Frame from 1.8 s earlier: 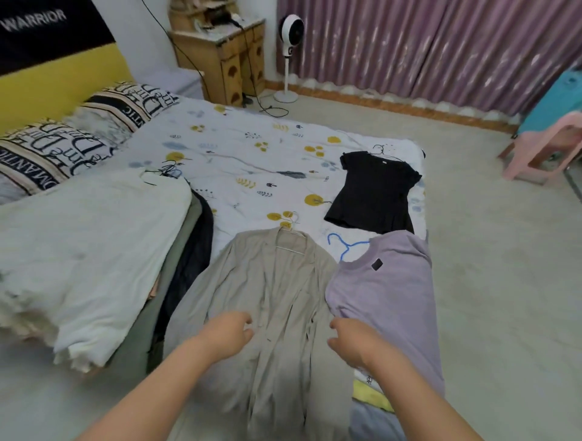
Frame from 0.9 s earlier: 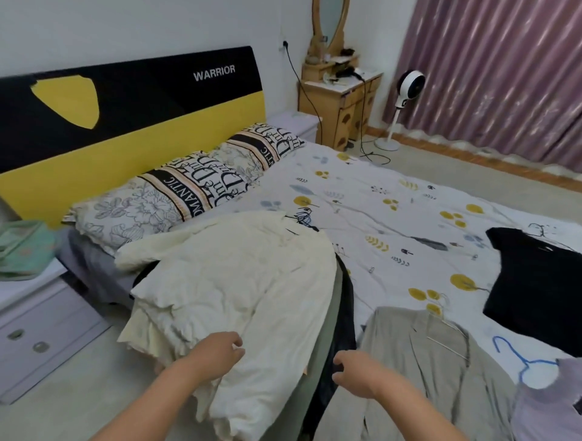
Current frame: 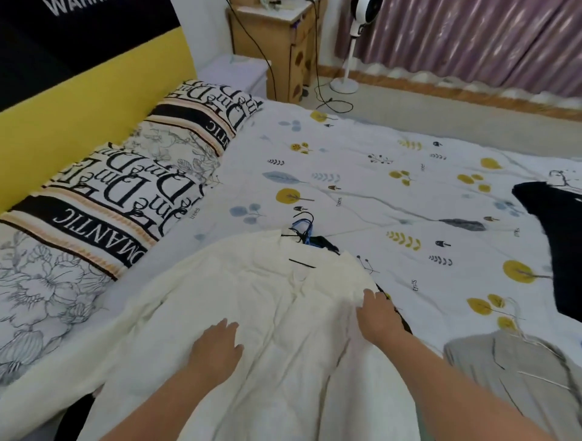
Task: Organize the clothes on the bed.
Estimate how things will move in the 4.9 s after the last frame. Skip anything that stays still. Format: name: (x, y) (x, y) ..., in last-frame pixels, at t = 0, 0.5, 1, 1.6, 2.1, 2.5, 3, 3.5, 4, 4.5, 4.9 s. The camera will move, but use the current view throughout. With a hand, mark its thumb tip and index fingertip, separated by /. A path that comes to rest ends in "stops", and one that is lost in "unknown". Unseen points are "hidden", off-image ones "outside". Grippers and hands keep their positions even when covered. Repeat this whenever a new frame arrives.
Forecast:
cream padded jacket on hanger: (273, 355) (269, 344) (260, 337) outside outside outside outside outside (44, 188) (86, 227) (109, 224)
left hand: (242, 336)/(236, 314) (223, 306)/(216, 291) (204, 254)/(196, 230) unknown
right hand: (358, 303)/(366, 289) (333, 276)/(354, 268) (343, 275)/(341, 285) (338, 423)/outside unknown

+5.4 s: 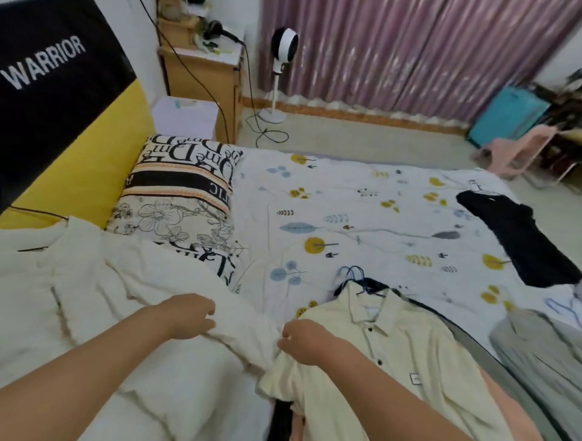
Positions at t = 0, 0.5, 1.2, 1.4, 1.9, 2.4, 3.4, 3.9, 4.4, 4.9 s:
pale yellow polo shirt on hanger: (391, 382) (391, 382) (383, 377) (390, 379) (474, 440) outside hidden outside outside outside
left hand: (218, 315)/(217, 305) (339, 332)/(333, 319) (344, 322)/(331, 300) (353, 318)/(345, 321) (413, 327)/(401, 345) outside unknown
right hand: (280, 336)/(290, 340) (422, 344)/(418, 337) (409, 342)/(421, 323) (425, 328)/(429, 325) (536, 371)/(574, 391) outside unknown

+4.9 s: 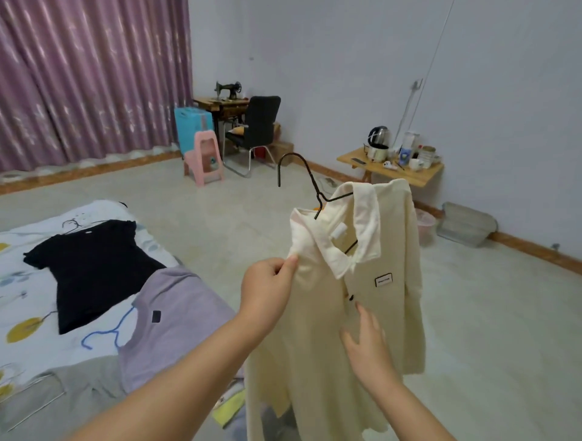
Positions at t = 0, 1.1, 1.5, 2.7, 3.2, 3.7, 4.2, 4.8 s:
pale yellow polo shirt on hanger: (336, 327) (172, 318) (163, 321) stops
left hand: (293, 254)/(278, 279) (105, 328)/(115, 341) (148, 354)/(142, 351) (105, 400)/(94, 404) outside unknown
right hand: (343, 326)/(358, 298) (188, 315)/(196, 309) (182, 365)/(192, 348) (192, 319)/(188, 317) outside unknown

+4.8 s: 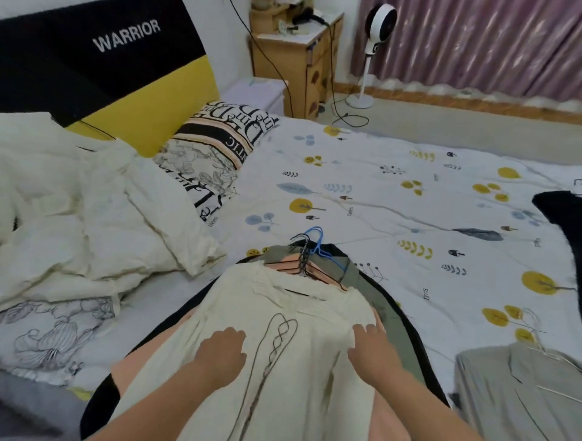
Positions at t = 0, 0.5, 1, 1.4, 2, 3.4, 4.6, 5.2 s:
cream lace-up knit top on hanger: (273, 364) (273, 364) (274, 342) (282, 341) (573, 412) outside (533, 240) (484, 252)
left hand: (245, 345)/(245, 330) (244, 326)/(245, 307) (229, 307)/(226, 274) (247, 232)/(235, 242) (434, 129)/(385, 166) outside (499, 157)/(487, 159) (484, 267)/(462, 254)
right hand: (352, 343)/(353, 335) (337, 303)/(357, 286) (346, 315)/(344, 314) (372, 293)/(395, 284) outside outside outside (505, 268)/(507, 256)

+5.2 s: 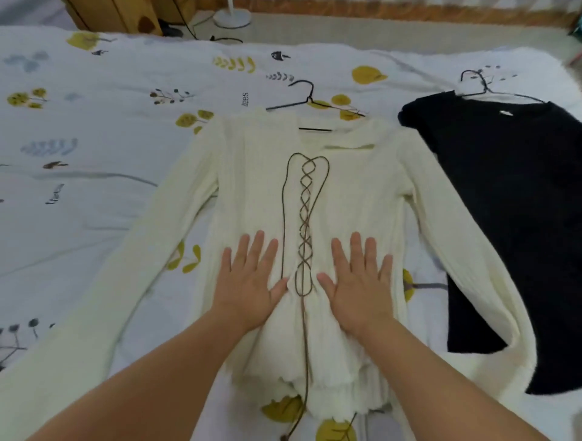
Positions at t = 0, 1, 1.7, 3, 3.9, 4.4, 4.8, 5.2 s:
white T-shirt on hanger: (11, 385) (11, 385) outside hidden hidden hidden hidden hidden
left hand: (290, 272)/(270, 243) outside outside unknown
right hand: (320, 270)/(338, 235) outside outside unknown

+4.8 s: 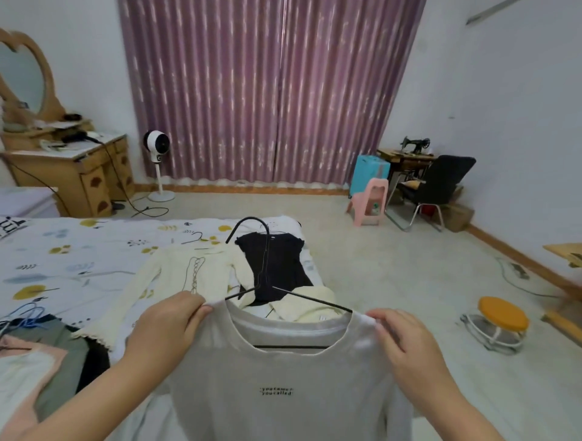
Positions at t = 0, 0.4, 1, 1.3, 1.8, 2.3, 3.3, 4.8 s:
white T-shirt on hanger: (277, 405) (301, 301) (283, 221) (286, 213) (285, 219) (273, 246) (268, 263) (268, 263)
left hand: (206, 304)/(195, 323) (243, 246)/(233, 260) (250, 191)/(245, 199) (257, 191)/(251, 198) (259, 189)/(253, 194) (260, 227)/(252, 215) (262, 279)/(260, 283) outside
right hand: (375, 326)/(357, 320) (368, 258)/(365, 261) (329, 200)/(326, 202) (326, 202)/(323, 204) (316, 197)/(314, 199) (292, 225)/(295, 214) (291, 277)/(288, 279) outside

